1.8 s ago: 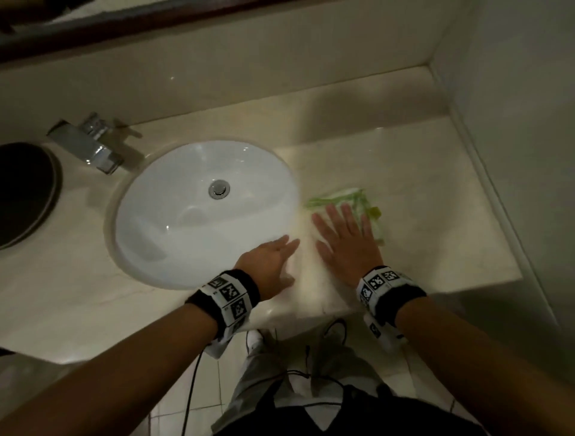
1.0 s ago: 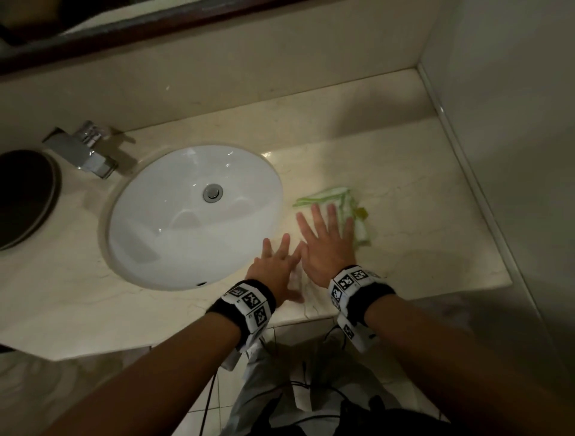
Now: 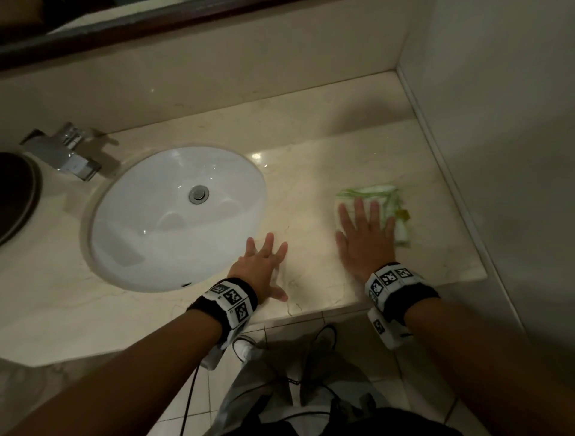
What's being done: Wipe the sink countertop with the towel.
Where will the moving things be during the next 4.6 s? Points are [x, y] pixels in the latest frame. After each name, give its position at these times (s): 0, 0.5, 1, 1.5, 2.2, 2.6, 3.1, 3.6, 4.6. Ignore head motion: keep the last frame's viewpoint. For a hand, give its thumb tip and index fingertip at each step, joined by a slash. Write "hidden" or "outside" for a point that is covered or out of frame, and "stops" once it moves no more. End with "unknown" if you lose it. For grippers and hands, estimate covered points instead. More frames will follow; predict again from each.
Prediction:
white and green towel: [372, 216] [344, 215] [425, 217] [344, 218] [427, 211] [399, 195] [337, 209] [367, 207] [307, 191]
right hand: [338, 232]/[343, 206] [318, 246]/[314, 217] [388, 228]/[396, 202] [311, 243]/[313, 215] [393, 222]/[400, 195] [366, 205]/[374, 181] [311, 228]/[312, 202] [334, 215]/[343, 191] [284, 213]/[283, 191]

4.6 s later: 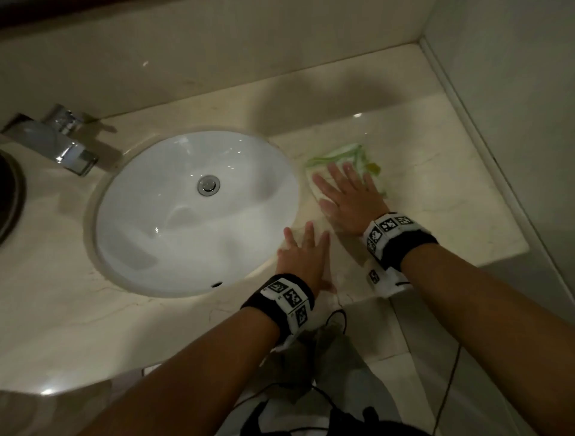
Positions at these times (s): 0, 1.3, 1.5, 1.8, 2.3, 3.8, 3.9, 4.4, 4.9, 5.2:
white and green towel: [344, 174] [407, 161] [397, 169] [362, 182] [449, 147] [370, 140] [396, 129] [375, 132] [396, 117] [405, 111]
left hand: [335, 288]/[325, 228] [335, 288]/[326, 229] [336, 288]/[325, 229] [348, 281]/[325, 230] [374, 237]/[351, 188] [367, 243]/[347, 188] stops
right hand: [322, 200]/[316, 176] [389, 188]/[382, 170] [375, 198]/[368, 173] [353, 224]/[337, 200] [428, 173]/[420, 149] [362, 171]/[346, 149] [381, 158]/[368, 138] [359, 161]/[346, 140] [380, 141]/[369, 121] [386, 134]/[377, 114]

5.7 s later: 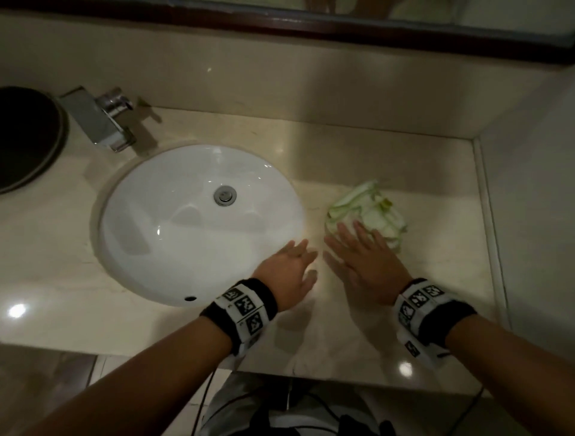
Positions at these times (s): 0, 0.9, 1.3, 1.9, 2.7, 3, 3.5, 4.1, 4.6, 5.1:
white and green towel: [365, 218] [327, 226] [314, 184] [334, 230] [361, 185] [373, 242] [376, 183] [386, 243] [398, 193] [398, 243]
left hand: [318, 272]/[319, 248] [296, 284]/[296, 248] [297, 281]/[295, 246] [298, 283]/[295, 248] [299, 282]/[296, 248] [344, 295]/[331, 240] [342, 304]/[328, 241] stops
right hand: [343, 266]/[330, 240] [316, 258]/[314, 238] [304, 215]/[297, 195] [321, 265]/[317, 239] [341, 211]/[338, 185] [361, 280]/[350, 252] [358, 207]/[352, 184] [373, 279]/[362, 248] [377, 215]/[373, 190] [381, 283]/[373, 253]

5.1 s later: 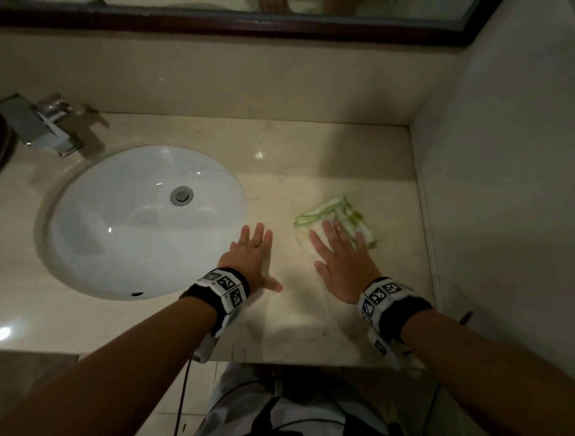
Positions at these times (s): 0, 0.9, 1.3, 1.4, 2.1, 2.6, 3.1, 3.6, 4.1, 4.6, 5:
white and green towel: [334, 227] [366, 211] [383, 218] [390, 199] [385, 223] [392, 166] [387, 206] [388, 146] [329, 146] [389, 155] [374, 200]
left hand: [282, 289]/[268, 229] [284, 287]/[269, 229] [310, 262]/[305, 205] stops
right hand: [318, 266]/[314, 239] [340, 234]/[342, 207] [355, 236]/[359, 210] [362, 213]/[368, 189] [359, 239]/[364, 213] [364, 176]/[374, 159] [358, 219]/[364, 196] [356, 156]/[370, 141] [309, 168]/[307, 146] [366, 168]/[372, 151] [350, 215]/[356, 192]

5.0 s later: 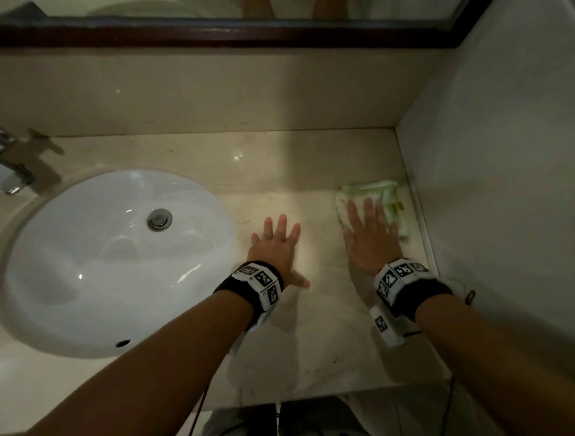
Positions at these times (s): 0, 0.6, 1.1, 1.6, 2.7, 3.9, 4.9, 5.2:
white and green towel: [370, 210] [370, 155] [271, 156] [381, 154] [306, 196] [349, 177] [272, 151] [349, 154]
left hand: [310, 285]/[297, 223] [259, 273]/[257, 202] [258, 276]/[259, 204] [260, 275]/[257, 203] [217, 249]/[218, 215] [239, 222]/[230, 212] [259, 249]/[243, 197] [258, 248]/[242, 197]
right hand: [347, 228]/[350, 202] [339, 164]/[351, 146] [253, 184]/[248, 160] [357, 169]/[364, 149] [282, 206]/[293, 182] [326, 188]/[333, 167] [256, 177]/[250, 154] [327, 171]/[328, 151]

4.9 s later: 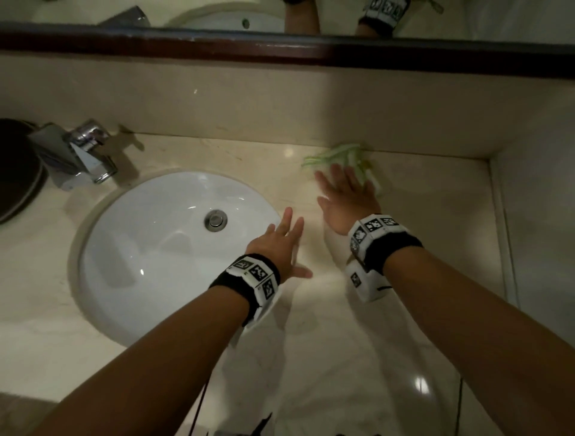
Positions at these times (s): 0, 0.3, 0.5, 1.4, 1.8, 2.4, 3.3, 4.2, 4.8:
white and green towel: [341, 172] [429, 186] [428, 186] [333, 228] [316, 192] [212, 154] [282, 172] [228, 158] [303, 212]
left hand: [312, 275]/[302, 216] [312, 274]/[302, 216] [312, 273]/[301, 215] [268, 245]/[270, 214] [209, 236]/[218, 209] [150, 216]/[162, 195] [162, 211]/[176, 192] [109, 223]/[120, 202] [162, 251]/[175, 225]
right hand: [319, 197]/[316, 171] [399, 201]/[403, 178] [395, 197]/[405, 176] [310, 262]/[309, 231] [287, 204]/[299, 180] [190, 171]/[194, 145] [257, 184]/[269, 161] [213, 179]/[212, 154] [283, 235]/[287, 199]

